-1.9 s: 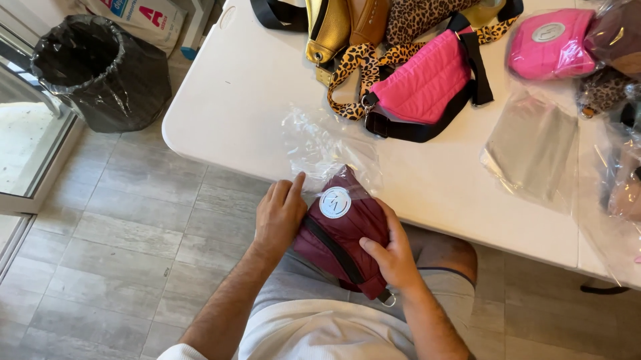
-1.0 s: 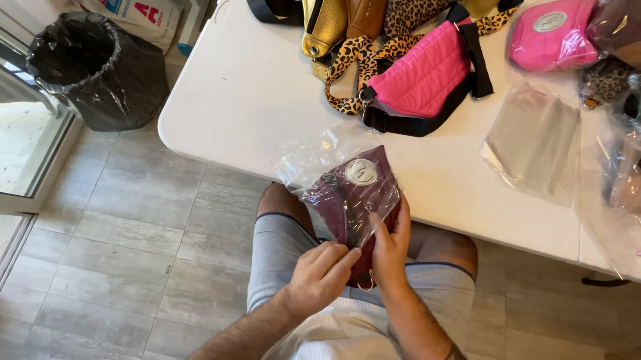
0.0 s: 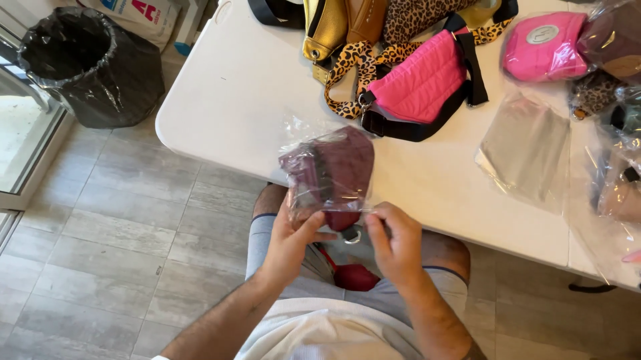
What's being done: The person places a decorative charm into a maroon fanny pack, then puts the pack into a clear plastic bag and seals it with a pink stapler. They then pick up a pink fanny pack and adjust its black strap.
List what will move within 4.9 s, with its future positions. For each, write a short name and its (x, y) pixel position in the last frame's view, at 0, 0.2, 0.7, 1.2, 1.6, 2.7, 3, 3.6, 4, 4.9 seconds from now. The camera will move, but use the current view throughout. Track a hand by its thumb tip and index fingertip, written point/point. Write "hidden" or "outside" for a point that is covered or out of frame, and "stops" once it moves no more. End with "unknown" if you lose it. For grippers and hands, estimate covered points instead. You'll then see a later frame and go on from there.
maroon fanny pack: (334, 176) (356, 167) (403, 196) (467, 148) (483, 154) (464, 160) (464, 160) (474, 168) (474, 168) (476, 173)
clear plastic bag: (329, 170) (351, 166) (415, 173) (461, 166) (466, 176) (452, 174) (452, 173) (455, 178) (446, 181) (453, 191)
pink stapler: (632, 257) (632, 257) (632, 257) (632, 257) (632, 257) (632, 257) (632, 257) (632, 257) (632, 257) outside
left hand: (317, 210)/(297, 177) (312, 167)/(320, 176) (381, 79)/(354, 111) (403, 196)/(411, 193) (419, 220)/(427, 223) (409, 205)/(399, 204) (408, 205)/(398, 204) (411, 199)/(405, 195) (451, 240)/(442, 251) (484, 241)/(473, 251)
right hand: (366, 213)/(363, 218) (407, 176)/(397, 191) (539, 133)/(524, 159) (515, 220)/(501, 224) (444, 243)/(467, 242) (471, 236)/(479, 238) (476, 242)/(474, 241) (464, 238)/(479, 242) (459, 242)/(471, 245) outside

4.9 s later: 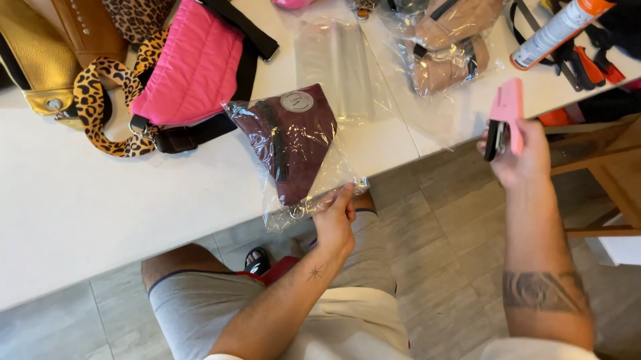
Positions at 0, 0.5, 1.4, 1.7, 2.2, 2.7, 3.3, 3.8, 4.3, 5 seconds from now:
maroon fanny pack: (290, 138) (288, 138) (285, 138) (285, 138) (287, 140) (287, 140) (289, 142) (287, 143) (287, 153) (286, 156)
pink stapler: (506, 118) (374, 222) (362, 212) (365, 212) (371, 244) (339, 267) (317, 276) (293, 266) stops
left hand: (349, 183)/(344, 199) (348, 186)/(348, 200) (350, 187)/(354, 197) (349, 186)/(352, 194) (308, 237)/(305, 226) (279, 233)/(274, 227) (272, 223)/(277, 226) (268, 225)/(267, 223) (282, 236)/(281, 239) (282, 238)/(281, 236)
right hand: (510, 122)/(497, 117) (370, 244)/(369, 227) (357, 231)/(362, 217) (359, 230)/(365, 221) (369, 261)/(366, 250) (341, 282)/(336, 267) (321, 291)/(313, 271) (299, 283)/(294, 263) (300, 278)/(301, 259) (294, 280)/(300, 254)

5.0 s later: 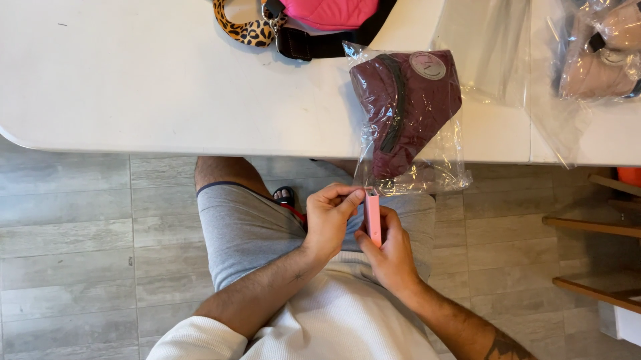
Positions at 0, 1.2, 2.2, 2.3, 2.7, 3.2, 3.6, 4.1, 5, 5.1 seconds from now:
maroon fanny pack: (405, 106) (406, 114) (408, 112) (407, 113) (409, 112) (409, 112) (413, 114) (428, 110) (549, 146) (522, 112)
clear plastic bag: (409, 122) (413, 129) (414, 127) (414, 128) (414, 127) (414, 127) (412, 128) (418, 125) (517, 162) (510, 123)
pink stapler: (373, 217) (376, 224) (379, 220) (378, 222) (377, 223) (378, 225) (393, 262) (503, 220) (546, 113) (546, 113)
left hand: (364, 190)/(362, 187) (367, 195)/(366, 196) (368, 197)/(369, 198) (368, 197)/(368, 198) (366, 194)/(365, 197) (363, 191)/(362, 192) (331, 183)/(338, 175) (352, 177)/(356, 179) (372, 214)/(377, 169) (401, 231)/(394, 173)
right hand: (357, 234)/(369, 212) (365, 239)/(360, 230) (373, 234)/(367, 230) (367, 229)/(366, 224) (365, 226)/(363, 222) (365, 232)/(366, 215) (386, 267)/(386, 237) (485, 221)/(506, 195) (462, 168)/(441, 145) (485, 134)/(493, 117)

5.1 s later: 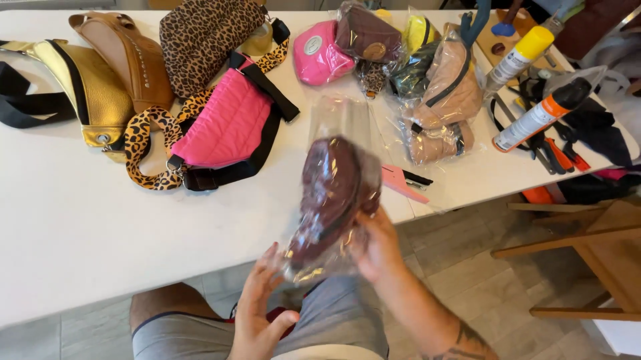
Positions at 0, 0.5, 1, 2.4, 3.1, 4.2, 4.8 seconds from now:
maroon fanny pack: (333, 202) (414, 59) stops
clear plastic bag: (330, 210) (411, 66) stops
pink quilted fanny pack: (226, 122) (226, 122) (225, 120) (182, 173) (193, 180) (154, 191) (167, 208)
black strap with metal buckle: (254, 162) (254, 162) (254, 162) (263, 175) (269, 187) (288, 175) (292, 152)
left hand: (295, 312)/(285, 263) (295, 316)/(299, 314) (210, 170)/(193, 128) (182, 220)/(186, 218) (240, 252)/(240, 224) (157, 250)/(163, 250) (261, 161)/(264, 159)
right hand: (355, 212)/(359, 197) (395, 108)/(410, 82) (295, 219)/(299, 201) (212, 220)/(212, 223) (241, 235)/(231, 244) (304, 189)/(303, 186) (298, 173)/(294, 163)

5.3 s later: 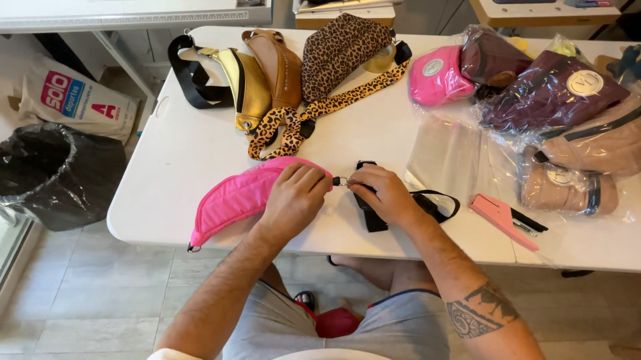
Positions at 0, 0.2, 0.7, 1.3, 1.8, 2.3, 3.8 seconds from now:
pink quilted fanny pack: (250, 195) (244, 195) (242, 204) (241, 208) (251, 195) stops
black strap with metal buckle: (386, 205) (415, 204) (421, 212) (364, 207) (399, 168) (383, 254) (418, 222)
left hand: (328, 181)/(328, 183) (337, 181)/(339, 171) (344, 182)/(345, 179) (349, 189)/(350, 187) (399, 199)/(385, 149) (391, 214)/(405, 210) (361, 273)/(378, 259)
right hand: (351, 185)/(347, 183) (351, 182)/(350, 185) (361, 182)/(362, 180) (362, 170)/(360, 171) (442, 121)/(428, 120) (431, 287)/(401, 252) (599, 185)/(497, 189)

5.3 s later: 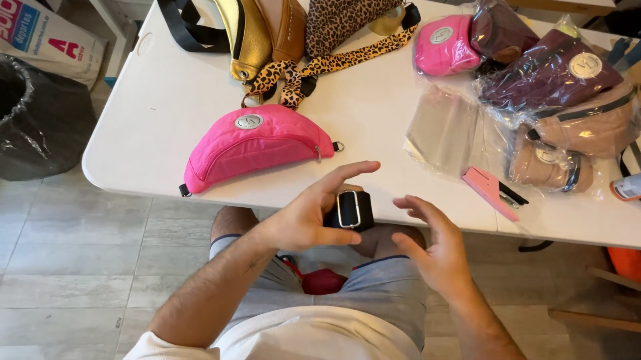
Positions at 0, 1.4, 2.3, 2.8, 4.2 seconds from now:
black strap with metal buckle: (352, 211) (349, 222) (372, 222) (335, 242) (324, 236)
left hand: (361, 244)/(376, 167) (343, 235)/(378, 175) (332, 213)/(363, 177) (330, 206)/(343, 193) (344, 212)/(351, 202)
right hand: (391, 238)/(407, 198) (356, 241)/(360, 209) (394, 224)/(402, 223) (345, 297)/(357, 307) (344, 258)/(339, 223)

